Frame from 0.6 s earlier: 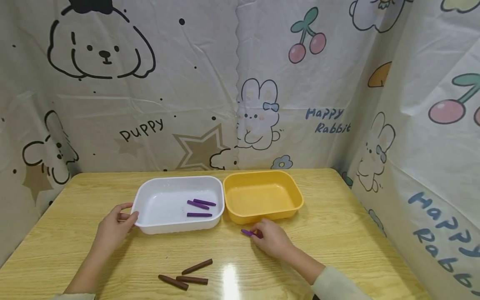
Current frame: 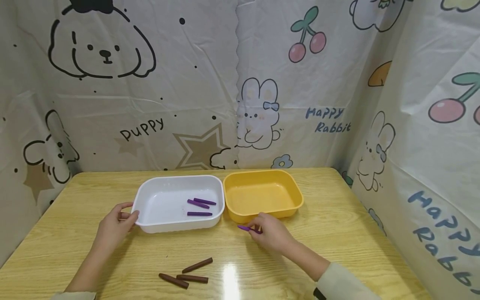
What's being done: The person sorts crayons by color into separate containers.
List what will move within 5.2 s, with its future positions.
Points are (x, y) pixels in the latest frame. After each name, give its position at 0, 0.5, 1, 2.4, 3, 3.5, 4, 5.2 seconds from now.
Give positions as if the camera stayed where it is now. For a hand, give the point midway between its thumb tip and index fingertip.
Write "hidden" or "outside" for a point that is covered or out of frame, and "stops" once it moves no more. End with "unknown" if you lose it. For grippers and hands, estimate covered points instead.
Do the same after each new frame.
purple crayon: (250, 230) (242, 221) (228, 210) (199, 201) (194, 204) (192, 212) stops
right hand: (247, 229) (241, 221) (227, 211) (198, 202) (196, 205) (195, 204) (200, 202) (216, 193)

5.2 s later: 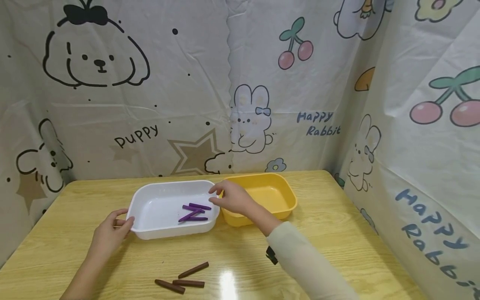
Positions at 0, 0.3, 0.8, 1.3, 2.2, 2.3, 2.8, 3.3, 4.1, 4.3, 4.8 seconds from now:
left hand: (133, 212) (133, 212) (133, 212) (133, 212) (133, 211) (131, 211) (133, 211) (173, 231) (203, 265) stops
right hand: (210, 196) (221, 195) (243, 192) (272, 187) (286, 190) stops

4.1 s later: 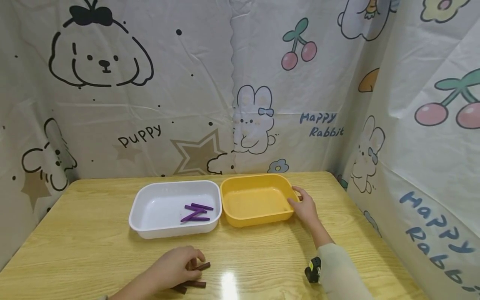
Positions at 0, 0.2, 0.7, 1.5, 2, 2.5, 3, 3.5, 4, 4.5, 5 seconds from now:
brown crayon: (197, 268) (196, 268) (197, 267) (208, 241) (217, 216) (227, 205) (237, 202) (242, 201) (248, 203) (244, 207) (240, 208)
left hand: (204, 265) (203, 267) (202, 266) (211, 239) (220, 217) (230, 206) (238, 203) (243, 201) (249, 204) (246, 204) (244, 200)

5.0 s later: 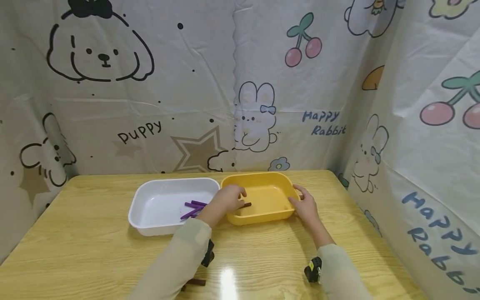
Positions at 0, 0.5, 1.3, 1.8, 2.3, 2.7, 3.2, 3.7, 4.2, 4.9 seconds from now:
brown crayon: (196, 282) (196, 282) (196, 282) (196, 282) (190, 285) (191, 283) (191, 274) (195, 263) (200, 250) (215, 225)
left hand: (245, 198) (242, 199) (225, 225) (212, 253) (202, 279) (197, 279) (196, 272) (199, 261) (204, 248) (218, 223)

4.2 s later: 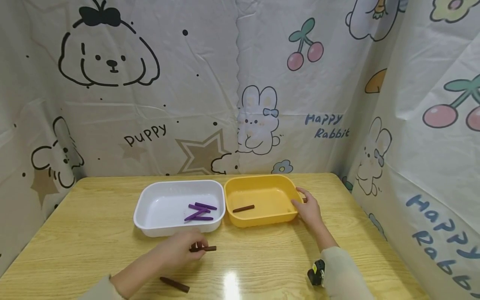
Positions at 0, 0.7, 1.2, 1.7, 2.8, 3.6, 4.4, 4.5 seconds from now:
brown crayon: (203, 249) (218, 224) (225, 212) (231, 204) (241, 199) (248, 199) stops
left hand: (207, 249) (221, 225) (228, 215) (233, 206) (242, 200) stops

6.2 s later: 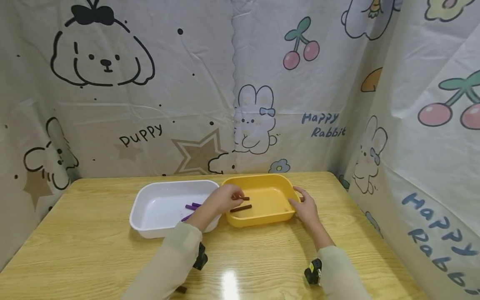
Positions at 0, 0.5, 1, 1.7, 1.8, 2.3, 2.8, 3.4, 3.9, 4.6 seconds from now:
brown crayon: (181, 289) (181, 289) (181, 289) (181, 289) (181, 289) (181, 289) (169, 287) (175, 279) (188, 259) (213, 224)
left hand: (243, 199) (234, 203) (224, 214) (205, 234) (201, 238) (187, 266) (178, 285) (181, 277) (195, 256) (218, 223)

